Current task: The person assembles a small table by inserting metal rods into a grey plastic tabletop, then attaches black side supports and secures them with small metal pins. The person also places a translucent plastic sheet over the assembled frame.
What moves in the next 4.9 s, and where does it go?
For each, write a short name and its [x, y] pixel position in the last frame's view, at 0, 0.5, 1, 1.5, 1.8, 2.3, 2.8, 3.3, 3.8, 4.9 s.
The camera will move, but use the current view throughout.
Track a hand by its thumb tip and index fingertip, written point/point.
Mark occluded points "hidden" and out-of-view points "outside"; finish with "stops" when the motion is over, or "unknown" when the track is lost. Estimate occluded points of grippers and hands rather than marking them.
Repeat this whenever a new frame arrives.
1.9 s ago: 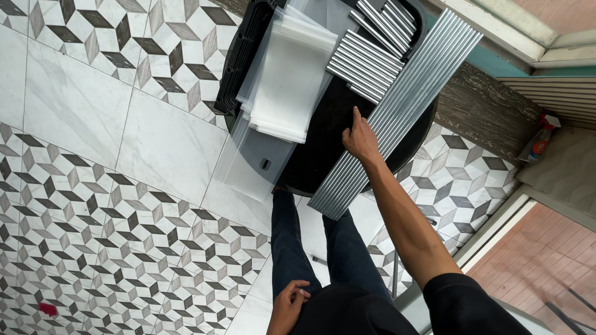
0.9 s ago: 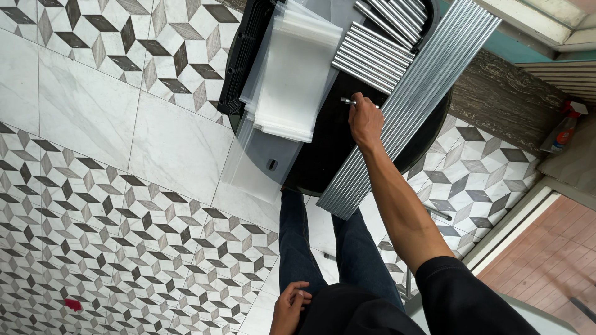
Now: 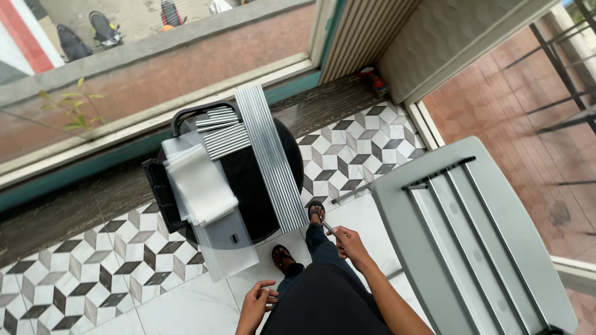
short metal rod: [329, 228] [400, 257] [446, 279] [449, 243] [449, 189] [437, 170] hidden hidden hidden [395, 179]
metal rod rack with black side supports: [475, 251] [475, 251] [485, 263] [490, 258] [479, 252] [463, 236] [462, 231] [466, 235] [462, 242] [504, 260]
long translucent plastic sheet: [440, 261] [440, 261] [435, 264] [432, 255] [424, 256] [416, 250] [421, 254] [425, 258] [430, 262] [512, 223]
left hand: [265, 288]/[274, 283] [320, 251]/[327, 251] [410, 188]/[411, 181] [413, 200]/[414, 198] [420, 188]/[424, 172] [412, 187]/[422, 174] [413, 188]/[423, 175] [414, 192]/[423, 178] [402, 186]/[416, 168] [438, 160]/[434, 153]
right hand: [335, 229]/[328, 236] [402, 263]/[392, 261] [447, 283]/[436, 281] [451, 244]/[442, 244] [452, 190]/[448, 192] [440, 172]/[435, 178] [433, 173]/[435, 177] [433, 172]/[435, 174] [486, 227]/[473, 230] outside

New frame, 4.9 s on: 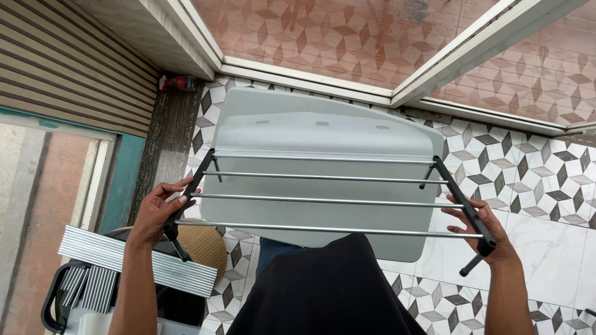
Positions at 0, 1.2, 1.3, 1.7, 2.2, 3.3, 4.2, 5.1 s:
short metal rod: [179, 249] [212, 207] [216, 196] [221, 194] stops
metal rod rack with black side supports: [328, 191] [321, 176] [321, 171] stops
long translucent plastic sheet: [322, 135] [329, 123] [329, 117] [334, 113] [331, 121] [324, 165] [321, 162] [320, 156]
left hand: [187, 198]/[184, 189] [216, 124]/[214, 118] [222, 113]/[220, 106] [239, 90]/[232, 77] [210, 106]/[220, 103] [319, 215]/[326, 202] [320, 273]/[317, 279] [338, 261]/[334, 263]
right hand: [483, 211]/[466, 200] [457, 151]/[454, 151] [453, 136]/[449, 138] [441, 120]/[441, 115] [465, 142]/[447, 143] [361, 189]/[368, 163] stops

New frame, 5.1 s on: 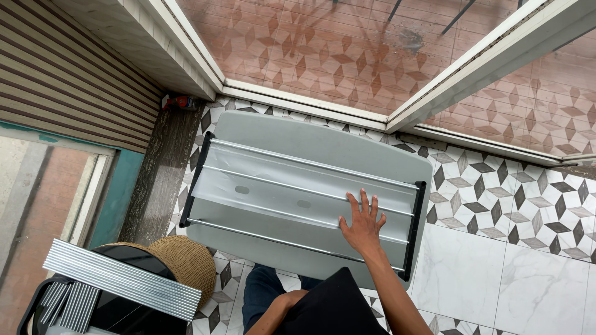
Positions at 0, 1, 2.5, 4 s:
left hand: [319, 300]/[317, 301] outside outside outside
right hand: [341, 223]/[348, 197] [318, 246]/[323, 224] [219, 333]/[220, 330] [117, 316]/[96, 314]

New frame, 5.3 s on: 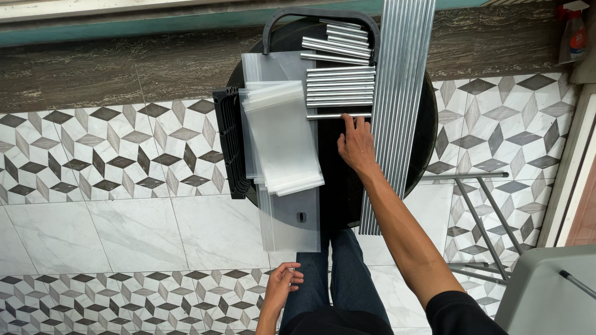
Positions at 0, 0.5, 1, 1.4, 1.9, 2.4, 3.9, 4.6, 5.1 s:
medium metal rod: [338, 116] [321, 131] [376, 276] [425, 331] outside outside outside outside outside
left hand: [290, 270]/[299, 266] [291, 272]/[300, 269] [315, 246]/[325, 244] [370, 297]/[378, 301] outside outside outside outside outside
right hand: [343, 135]/[344, 113] [330, 140]/[331, 132] [374, 269]/[374, 268] [442, 322]/[421, 333] outside outside outside outside outside

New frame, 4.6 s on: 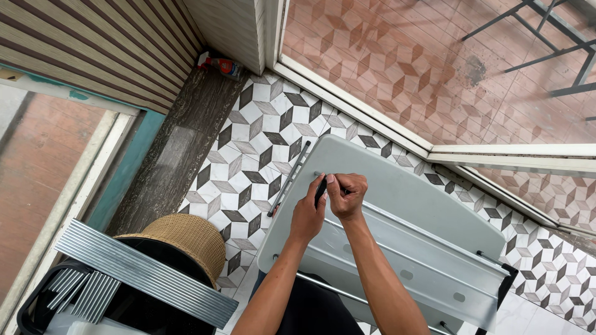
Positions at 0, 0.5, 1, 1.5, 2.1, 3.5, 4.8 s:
metal rod rack with black side supports: [396, 261] [403, 260] [405, 273] [355, 328] stops
long translucent plastic sheet: [408, 263] [412, 260] [366, 322] stops
medium metal rod: [339, 187] [339, 189] [321, 215] stops
medium metal rod: [114, 298] [114, 298] [114, 298] [114, 298] [114, 298] [143, 318] [303, 329]
left hand: [325, 195]/[322, 174] [326, 192]/[323, 170] [317, 207]/[306, 182] outside outside outside outside/[257, 332]
right hand: [331, 174]/[337, 192] [332, 173]/[332, 190] [378, 253]/[376, 235] outside outside [136, 334]/outside outside

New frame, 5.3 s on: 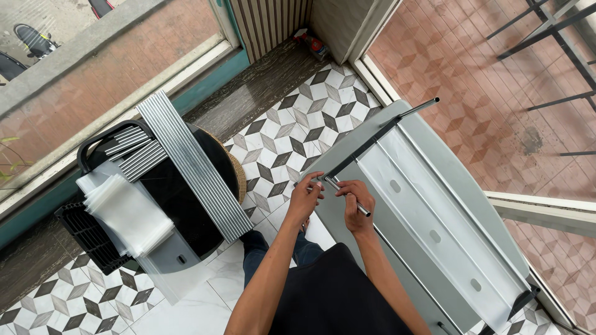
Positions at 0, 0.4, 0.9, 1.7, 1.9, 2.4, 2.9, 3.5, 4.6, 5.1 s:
medium metal rod: [349, 196] [336, 170] [333, 163] [314, 194] [303, 226] [315, 266] [315, 266] [315, 266] [315, 266] hidden
small translucent plastic sheet: [128, 216] [128, 216] [128, 216] [128, 216] [128, 216] [128, 216] [128, 216] [118, 222] [229, 234] [347, 201]
left hand: [320, 184]/[323, 174] [322, 172]/[327, 170] [324, 172]/[330, 172] [271, 242]/[279, 233] [258, 283]/[265, 273] [229, 304]/[236, 292] outside/[212, 329] outside/[214, 330] [220, 242]/[219, 217] [281, 186]/[284, 174]
right hand: [352, 195]/[340, 194] [334, 170]/[331, 177] [336, 169]/[334, 177] [338, 174]/[334, 178] [336, 199]/[345, 175] [282, 268]/[278, 259] [185, 235]/[188, 235] [176, 230]/[179, 232] [310, 249]/[308, 227] [389, 230]/[386, 214]

